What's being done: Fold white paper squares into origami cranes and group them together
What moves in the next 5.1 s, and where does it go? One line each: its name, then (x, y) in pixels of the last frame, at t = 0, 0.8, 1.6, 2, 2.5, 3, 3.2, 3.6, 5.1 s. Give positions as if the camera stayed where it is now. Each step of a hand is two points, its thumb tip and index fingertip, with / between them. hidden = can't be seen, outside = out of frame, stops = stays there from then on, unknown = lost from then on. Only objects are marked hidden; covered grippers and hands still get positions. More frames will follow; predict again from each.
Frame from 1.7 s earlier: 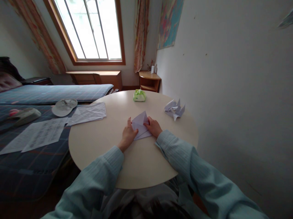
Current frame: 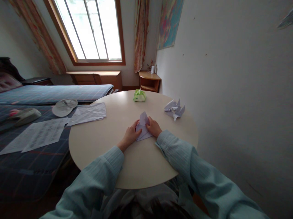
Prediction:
left hand: (141, 130)/(141, 120) (149, 137)/(146, 125) (135, 127)/(136, 126) (135, 129)/(136, 128) (137, 126)/(137, 126) (136, 131)/(138, 126) (136, 133)/(138, 127) (136, 133)/(138, 125) (143, 132)/(145, 132)
right hand: (147, 124)/(146, 120) (149, 123)/(148, 120) (151, 118)/(151, 116) (147, 122)/(149, 118) (145, 126)/(148, 118) (145, 125)/(148, 118) (145, 126)/(148, 119) (145, 125)/(148, 119) (150, 124)/(146, 125)

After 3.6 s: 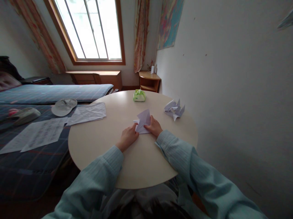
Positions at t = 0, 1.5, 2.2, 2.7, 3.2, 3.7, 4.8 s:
left hand: (136, 133)/(138, 125) (142, 132)/(145, 132) (138, 131)/(139, 127) (139, 131)/(141, 127) (139, 132)/(143, 129) (139, 133)/(143, 129) (142, 135)/(143, 129)
right hand: (145, 125)/(148, 119) (150, 124)/(146, 125) (149, 123)/(145, 124) stops

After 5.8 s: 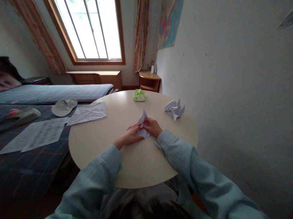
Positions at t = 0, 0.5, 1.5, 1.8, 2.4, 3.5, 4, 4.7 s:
partly folded white origami paper: (144, 127) (144, 127) (144, 127) (144, 127) (144, 128) (140, 135) (141, 138) (141, 134)
left hand: (143, 139)/(143, 129) (144, 140)/(143, 129) (143, 137)/(142, 129) (144, 140)/(143, 129) (144, 132)/(143, 130) (138, 123)/(137, 125) (138, 123)/(137, 124) (138, 124)/(138, 122)
right hand: (143, 126)/(143, 124) (143, 126)/(143, 124) (143, 126)/(143, 124) (143, 126)/(143, 124) (143, 125)/(145, 124) (141, 131)/(143, 130) (140, 133)/(143, 132) (143, 126)/(141, 123)

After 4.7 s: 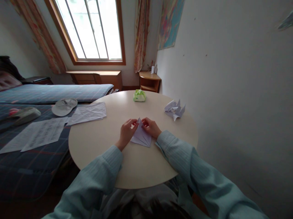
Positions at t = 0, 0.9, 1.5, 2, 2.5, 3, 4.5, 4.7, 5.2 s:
partly folded white origami paper: (141, 134) (144, 133) (143, 131) (143, 128) (144, 125) (139, 120) (140, 128) (143, 129) (144, 129)
left hand: (138, 124)/(138, 123) (142, 132)/(142, 127) (139, 132)/(142, 126) (147, 140)/(145, 125) (142, 136)/(145, 123) (136, 125)/(140, 120) (132, 126)/(131, 117) (139, 130)/(144, 124) (145, 135)/(145, 127)
right hand: (143, 127)/(141, 123) (145, 125)/(145, 122) (145, 123)/(147, 121) (144, 125)/(145, 120) (146, 121)/(146, 120) (150, 116)/(149, 116) (147, 124)/(147, 118) (147, 124)/(146, 118) (145, 125)/(143, 120)

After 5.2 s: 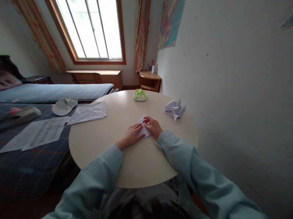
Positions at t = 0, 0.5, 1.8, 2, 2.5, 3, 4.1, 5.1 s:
partly folded white origami paper: (144, 128) (143, 127) (138, 126) (137, 125) (137, 123) (137, 124) (140, 124) (141, 124)
left hand: (145, 135)/(145, 127) (146, 138)/(146, 127) (135, 122)/(136, 121) (132, 121)/(131, 116) (137, 129)/(140, 128) (138, 131)/(141, 125) (140, 132)/(141, 123) (144, 135)/(143, 129)
right hand: (145, 125)/(143, 119) (144, 125)/(143, 122) (139, 125)/(140, 125) (141, 123)/(140, 125) (143, 122)/(142, 126) (137, 131)/(139, 121) (144, 122)/(146, 119) (146, 122)/(146, 116)

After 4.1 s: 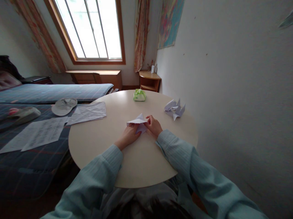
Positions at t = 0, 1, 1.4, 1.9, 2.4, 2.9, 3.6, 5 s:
left hand: (140, 132)/(140, 123) (144, 134)/(142, 128) (142, 132)/(142, 132) (139, 131)/(142, 127) (138, 130)/(141, 128) (139, 129)/(141, 127) stops
right hand: (144, 122)/(146, 119) (146, 122)/(146, 116) (143, 121)/(145, 116) (141, 122)/(143, 116) (140, 127)/(140, 121) (140, 128)/(141, 122) (142, 129)/(141, 121) (143, 127)/(141, 121)

